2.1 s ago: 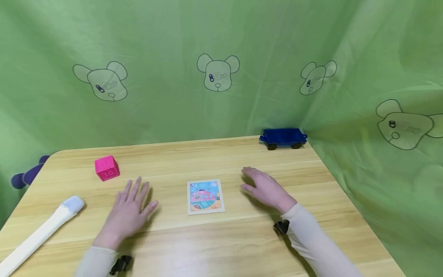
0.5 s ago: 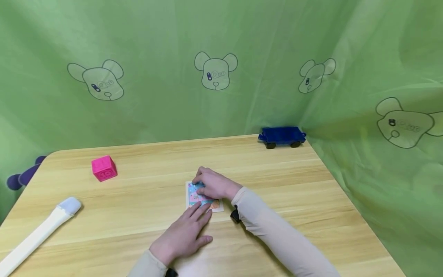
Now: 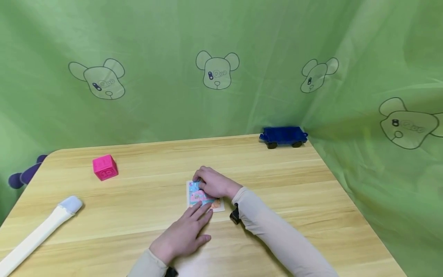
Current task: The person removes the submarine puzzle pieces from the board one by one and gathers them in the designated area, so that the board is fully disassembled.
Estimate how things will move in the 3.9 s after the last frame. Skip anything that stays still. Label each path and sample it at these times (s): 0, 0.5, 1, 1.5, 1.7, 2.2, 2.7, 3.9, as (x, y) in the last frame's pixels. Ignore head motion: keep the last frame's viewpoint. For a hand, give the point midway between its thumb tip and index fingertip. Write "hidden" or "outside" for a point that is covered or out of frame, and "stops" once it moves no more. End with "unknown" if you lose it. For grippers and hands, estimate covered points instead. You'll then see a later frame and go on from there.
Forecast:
light blue corner puzzle piece: (195, 187) (193, 186) (194, 186) (210, 177) (222, 168) (229, 162) stops
right hand: (207, 181) (204, 183) (205, 182) (219, 171) (232, 164) (239, 157) (240, 156) (209, 186)

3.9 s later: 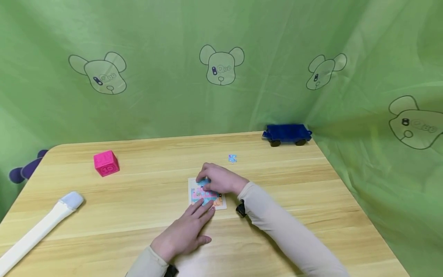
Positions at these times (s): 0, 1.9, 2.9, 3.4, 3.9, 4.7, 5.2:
blue edge puzzle piece with dark spot: (204, 182) (204, 180) (247, 156) (251, 158) stops
right hand: (211, 184) (214, 178) (257, 153) (262, 154) (259, 153) (223, 182) (222, 185)

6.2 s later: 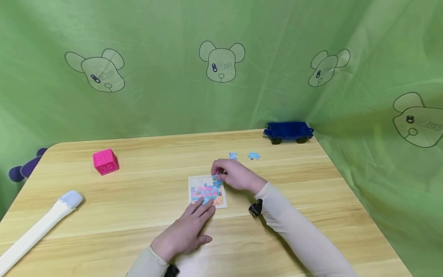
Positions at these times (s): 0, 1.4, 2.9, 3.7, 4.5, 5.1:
blue corner puzzle piece with pale patch: (218, 179) (272, 157) stops
right hand: (225, 175) (281, 152) (234, 171) (210, 184) stops

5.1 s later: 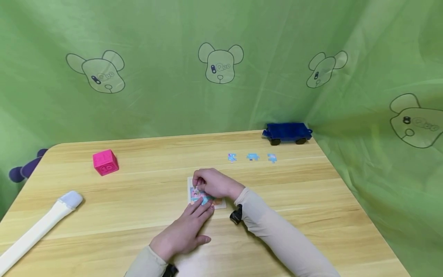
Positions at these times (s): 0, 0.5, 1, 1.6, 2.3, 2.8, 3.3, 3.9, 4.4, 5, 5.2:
pink edge puzzle piece: (197, 190) (209, 183) (229, 173) (234, 170) hidden hidden (234, 170) stops
pink cross-shaped puzzle piece: (206, 191) (206, 191) (206, 191) (206, 191) (206, 191) (206, 191) (206, 191) (206, 190) (207, 188) (222, 179) (234, 176)
right hand: (208, 185) (221, 176) (240, 167) (247, 165) (237, 166) (221, 178) (215, 186) (215, 187) (216, 182) (233, 172) (244, 169)

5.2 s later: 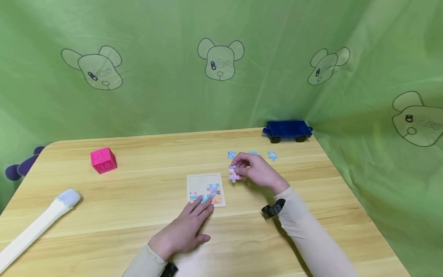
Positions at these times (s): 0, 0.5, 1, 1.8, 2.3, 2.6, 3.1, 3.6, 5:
pink cross-shaped puzzle piece: (234, 175) (255, 173) (257, 169) stops
blue and pink puzzle piece: (214, 189) (214, 189) (214, 189) (214, 189) (214, 189) (214, 189) (214, 188) (213, 187) (222, 180)
right hand: (244, 168) (265, 165) (268, 164) (249, 169) (230, 181) (223, 185) (222, 187) (222, 187) (232, 175)

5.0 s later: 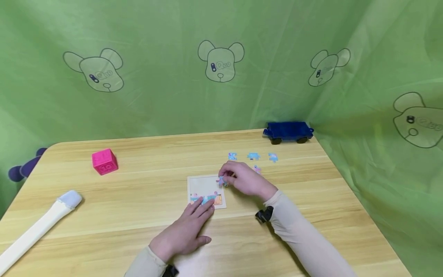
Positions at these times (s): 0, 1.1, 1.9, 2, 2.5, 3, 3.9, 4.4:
blue and pink puzzle piece: (222, 182) (274, 170) stops
right hand: (232, 177) (283, 165) (283, 164) (279, 164) (243, 177) (223, 195) (214, 197) (206, 199)

